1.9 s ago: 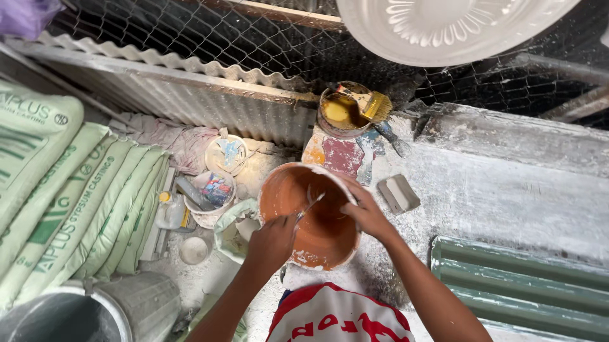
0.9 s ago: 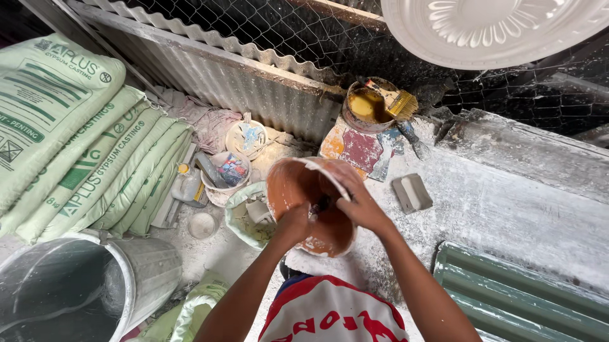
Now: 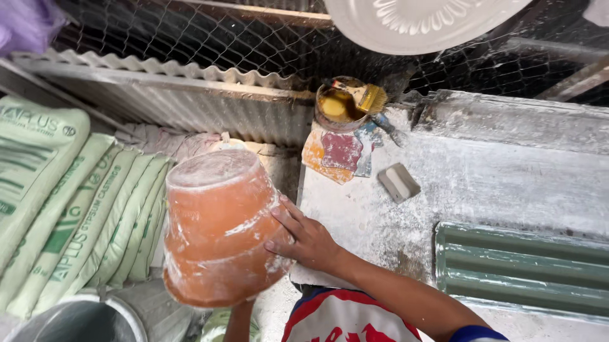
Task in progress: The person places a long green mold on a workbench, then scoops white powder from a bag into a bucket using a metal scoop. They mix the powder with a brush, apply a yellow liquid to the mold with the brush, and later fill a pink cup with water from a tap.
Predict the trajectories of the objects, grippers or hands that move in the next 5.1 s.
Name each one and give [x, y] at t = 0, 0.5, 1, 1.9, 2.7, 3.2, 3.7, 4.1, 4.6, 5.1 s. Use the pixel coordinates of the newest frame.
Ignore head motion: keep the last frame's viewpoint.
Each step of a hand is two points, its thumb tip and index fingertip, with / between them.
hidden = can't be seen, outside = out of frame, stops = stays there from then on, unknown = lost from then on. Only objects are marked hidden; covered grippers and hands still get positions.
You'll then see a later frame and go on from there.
orange plastic bucket: [226, 228] [371, 213] [369, 252] [370, 251] [349, 241] [299, 231] [290, 234] [292, 233] [297, 232] [308, 228]
wide yellow paintbrush: [363, 95] [363, 95] [363, 95] [425, 57] [345, 128] [329, 208] [315, 273] [313, 281] [311, 253] [309, 279]
left hand: [252, 249]/[250, 244] [303, 219]/[300, 211] [362, 157]/[359, 145] [371, 124]/[369, 112] [295, 149]/[295, 135] [304, 229]/[301, 223] [312, 254]/[306, 242] [320, 257]/[314, 249] [320, 236]/[319, 232] [314, 258]/[311, 245]
right hand: [279, 239]/[266, 239] [419, 237]/[414, 227] [420, 264]/[419, 253] [421, 268]/[416, 268] [396, 257]/[395, 264] [340, 258]/[335, 218] [336, 261]/[334, 223] [335, 263]/[334, 219] [340, 245]/[331, 207] [355, 255]/[350, 218]

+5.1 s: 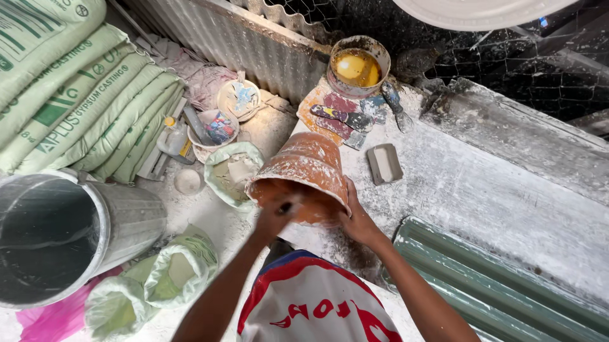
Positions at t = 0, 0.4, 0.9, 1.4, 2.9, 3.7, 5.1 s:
wide yellow paintbrush: [286, 206] [286, 210] [285, 192] [265, 207] [305, 217] [285, 202] [274, 213]
left hand: [300, 209]/[301, 197] [305, 212]/[299, 201] [306, 193]/[305, 189] [278, 203]/[280, 195] [313, 221]/[315, 207] [298, 200]/[297, 194] [289, 211]/[285, 201]
right hand: [341, 218]/[348, 181] [333, 216]/[342, 176] [330, 220]/[338, 180] [328, 221]/[341, 186] [337, 225]/[349, 187] [326, 220]/[346, 190] [332, 220]/[344, 185]

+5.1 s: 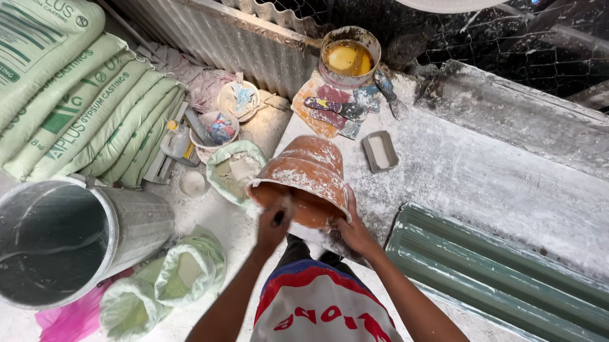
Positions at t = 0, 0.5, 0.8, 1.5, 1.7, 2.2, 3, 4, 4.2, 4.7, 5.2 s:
orange plastic bucket: [303, 182] [312, 201] [323, 212] [314, 216] [315, 218] [328, 222] [343, 221] [340, 221] [338, 219] [329, 194] [352, 186]
wide yellow paintbrush: [281, 214] [297, 172] [330, 215] [332, 237] [316, 227] [338, 213] [353, 91] [371, 83] [354, 68] [336, 48] [430, 77]
left hand: [295, 212]/[292, 203] [308, 175]/[306, 166] [348, 219]/[343, 225] [335, 221]/[338, 218] [309, 218]/[324, 217] [349, 227]/[347, 219] [351, 87]/[359, 91] [374, 87]/[376, 76] [360, 70]/[361, 61] [335, 55]/[332, 43] [423, 70]/[424, 57]
right hand: [339, 222]/[351, 187] [347, 183]/[355, 163] [354, 176]/[345, 164] [324, 185]/[319, 172] [324, 183]/[319, 172] [367, 190]/[362, 178] [394, 229]/[396, 216] [391, 233]/[391, 229] [389, 231]/[388, 226] [377, 207]/[378, 202] [410, 237]/[400, 229]

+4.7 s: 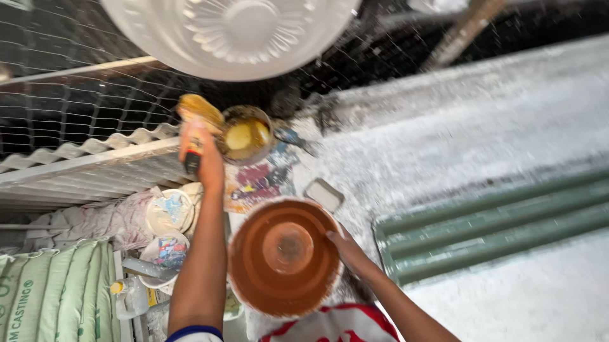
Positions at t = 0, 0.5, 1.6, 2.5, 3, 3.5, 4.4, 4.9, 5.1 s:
orange plastic bucket: [285, 256] [314, 178] stops
wide yellow paintbrush: [198, 131] [295, 121] outside outside outside outside outside outside outside
left hand: [201, 138]/[191, 128] [285, 122]/[279, 107] outside outside outside outside outside outside outside
right hand: [332, 235]/[330, 226] [374, 245]/[362, 238] outside outside outside outside outside outside outside

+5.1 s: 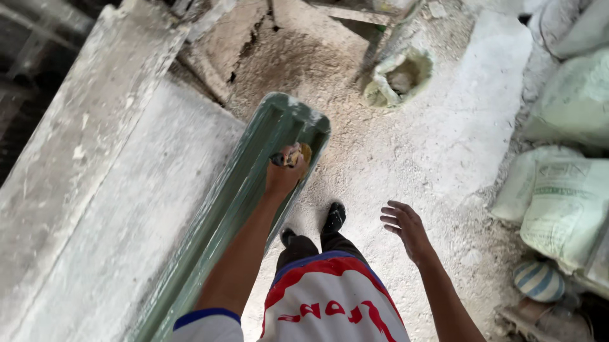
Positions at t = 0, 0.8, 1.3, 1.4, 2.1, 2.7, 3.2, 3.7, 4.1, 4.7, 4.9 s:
wide yellow paintbrush: [294, 158] outside outside outside outside outside outside outside outside [198, 326] [224, 285]
left hand: [301, 156]/[298, 148] outside outside outside outside outside outside outside outside [202, 328]/[187, 320] [229, 288]/[214, 275]
right hand: [395, 210]/[387, 204] [251, 333]/[249, 330] outside outside outside outside outside outside outside outside/[294, 332] [317, 316]/[312, 302]

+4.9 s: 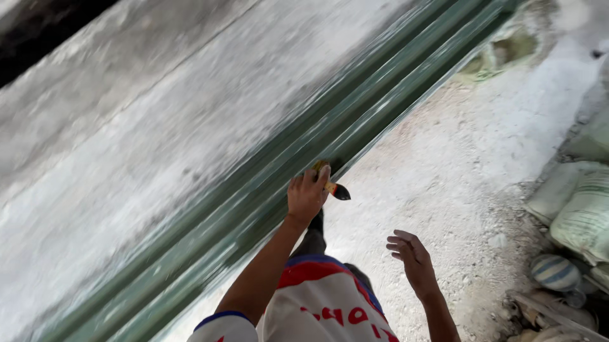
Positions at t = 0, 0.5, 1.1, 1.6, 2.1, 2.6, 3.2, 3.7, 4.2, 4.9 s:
wide yellow paintbrush: [326, 181] [384, 126] [452, 61] [468, 54] [456, 63] [415, 58] [359, 125] [272, 184] [192, 231] outside
left hand: [324, 188]/[326, 166] [380, 139]/[389, 118] [455, 60]/[455, 48] [467, 63]/[476, 46] [460, 64]/[466, 50] [420, 61]/[412, 56] [365, 128]/[356, 118] [279, 192]/[273, 176] [201, 239]/[198, 218] outside
right hand: [402, 241]/[395, 231] [415, 188]/[407, 184] [475, 150]/[464, 148] [473, 153]/[464, 150] [475, 151]/[466, 148] [474, 145]/[466, 141] [428, 174]/[420, 167] [391, 241]/[385, 230] [355, 291]/[347, 278] outside

